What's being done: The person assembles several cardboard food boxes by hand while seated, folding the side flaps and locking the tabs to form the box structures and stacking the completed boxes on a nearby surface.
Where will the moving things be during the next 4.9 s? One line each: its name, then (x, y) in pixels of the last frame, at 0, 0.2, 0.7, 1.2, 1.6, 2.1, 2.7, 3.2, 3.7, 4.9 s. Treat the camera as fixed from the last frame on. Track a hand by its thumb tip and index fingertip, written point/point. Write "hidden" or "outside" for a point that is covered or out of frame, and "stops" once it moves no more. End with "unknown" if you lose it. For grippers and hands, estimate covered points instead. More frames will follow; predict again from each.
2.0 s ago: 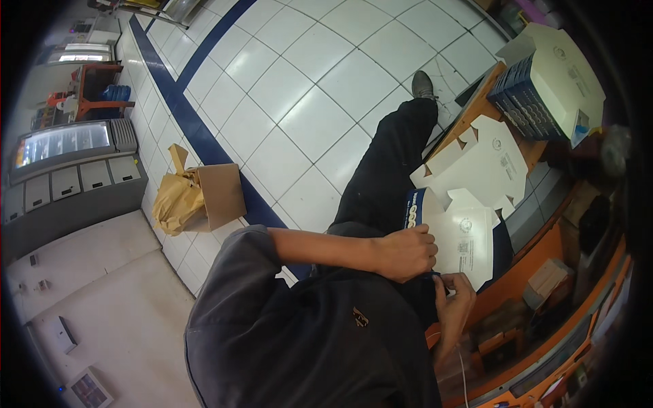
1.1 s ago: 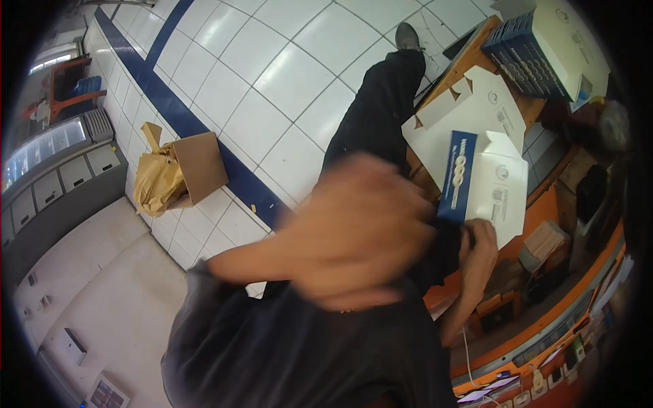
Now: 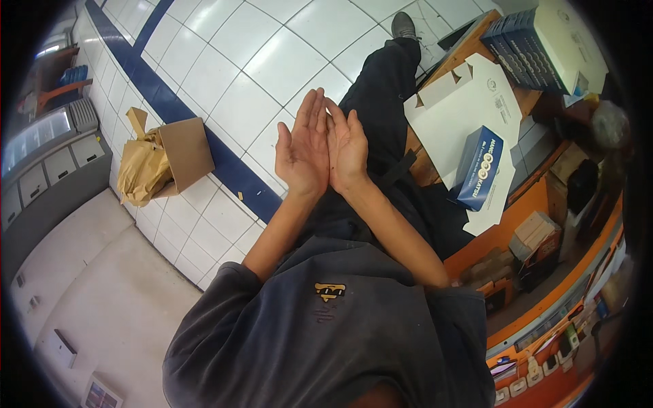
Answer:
blue and white cardboard food box: (487, 175) (487, 175) (487, 175) (487, 175) (487, 175) (487, 175) (497, 170) hidden (563, 42) (583, 60)
left hand: (277, 122)/(316, 94) (288, 128)/(320, 91) (383, 191)/(395, 166) unknown
right hand: (355, 109)/(322, 100) (380, 103)/(333, 88) (452, 104)/(396, 66) (463, 123)/(425, 95) (443, 154)/(419, 136) (473, 176)/(465, 163) (465, 187)/(470, 183) (586, 106)/(596, 109) (560, 84)/(556, 77) (577, 83)/(563, 86)

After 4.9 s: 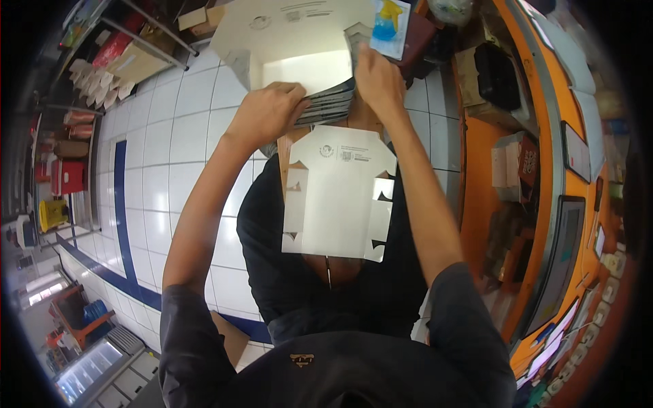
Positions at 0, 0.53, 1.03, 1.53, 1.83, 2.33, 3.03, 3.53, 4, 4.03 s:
blue and white cardboard food box: (301, 56) (302, 43) stops
blue and white cardboard food box: (338, 194) (345, 191) (336, 195) (343, 192) (339, 198) (332, 204) (345, 225) (354, 244) (355, 283) (354, 284)
left hand: (306, 100)/(302, 91) (296, 146)/(289, 127) (320, 257)/(315, 255) (326, 251)/(323, 248) (320, 246)/(319, 248) (289, 216)/(288, 222) (317, 238)/(298, 220) (319, 250)/(323, 241) (304, 319)/(304, 317) (305, 318)/(304, 315)
right hand: (358, 50)/(364, 64) (299, 204)/(320, 197) (339, 199)/(336, 205) (329, 209)/(334, 218) (321, 226)/(325, 231) (328, 247)/(326, 240) (325, 244)/(321, 237) (371, 298)/(370, 291) (350, 308)/(352, 303) (348, 309)/(350, 304)

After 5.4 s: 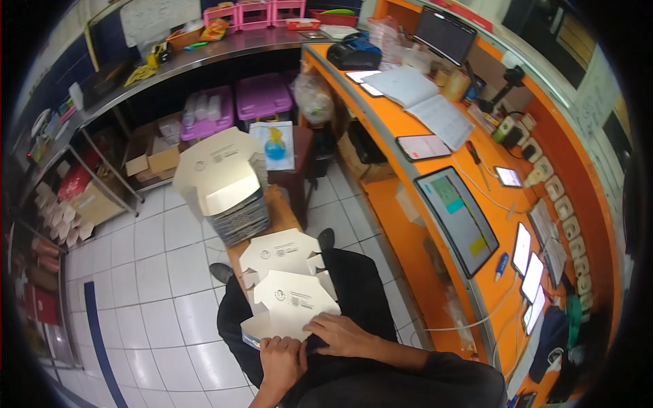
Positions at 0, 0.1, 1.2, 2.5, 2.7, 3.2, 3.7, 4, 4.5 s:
blue and white cardboard food box: (288, 312) (283, 309) (216, 172) (225, 186) stops
blue and white cardboard food box: (282, 257) (282, 257) (282, 257) (282, 257) (282, 257) (282, 257) (275, 279) (275, 284) (285, 282)
left hand: (304, 347)/(298, 353) (300, 341)/(293, 347) (230, 206)/(232, 203) (227, 218)/(212, 205) (201, 196)/(193, 190) (197, 195)/(202, 201) (223, 284)/(215, 278) (274, 339)/(268, 337) (284, 331)/(281, 330)
right hand: (317, 347)/(307, 329) (309, 346)/(296, 326) (254, 183)/(257, 184) (249, 165)/(260, 177) (252, 164)/(261, 175) (265, 267)/(278, 261) (265, 303)/(274, 301) (281, 296)/(278, 301) (276, 307)/(281, 312)

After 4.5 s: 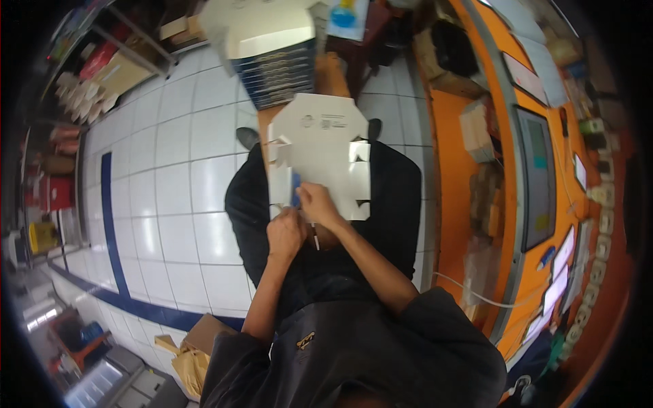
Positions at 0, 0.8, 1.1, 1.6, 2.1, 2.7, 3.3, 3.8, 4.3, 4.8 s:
blue and white cardboard food box: (319, 161) (325, 166) (324, 197) (315, 197) (345, 233) (342, 230) (331, 223) (286, 150) outside (267, 17)
left hand: (299, 218)/(296, 217) (276, 186)/(272, 192) (286, 213)/(282, 206) (267, 180)/(279, 184) (303, 269)/(307, 267) (319, 265)/(318, 264) (325, 267)/(318, 269) (284, 233)/(266, 213) (289, 40)/(293, 30) (273, 57)/(276, 54)
right hand: (297, 188)/(302, 194) (294, 215)/(291, 210) (285, 212)/(285, 203) (348, 242)/(341, 225) (347, 262)/(349, 257) (337, 270)/(338, 266) (340, 267)/(348, 261) (311, 213)/(298, 180) (310, 38)/(317, 33) (312, 45)/(312, 40)

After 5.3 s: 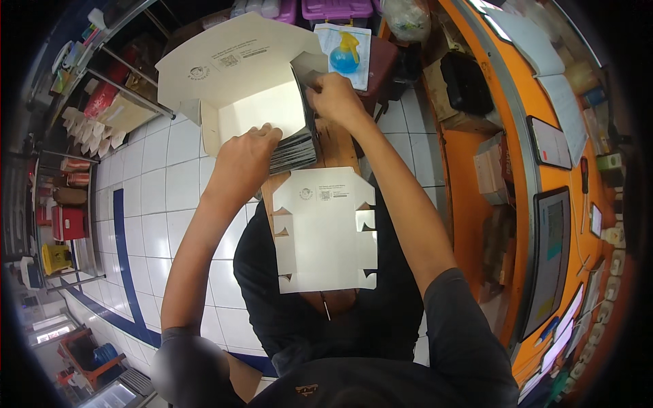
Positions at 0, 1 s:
left hand: (262, 146)/(268, 140) (243, 160)/(229, 156)
right hand: (305, 93)/(309, 90) (294, 78)/(303, 102)

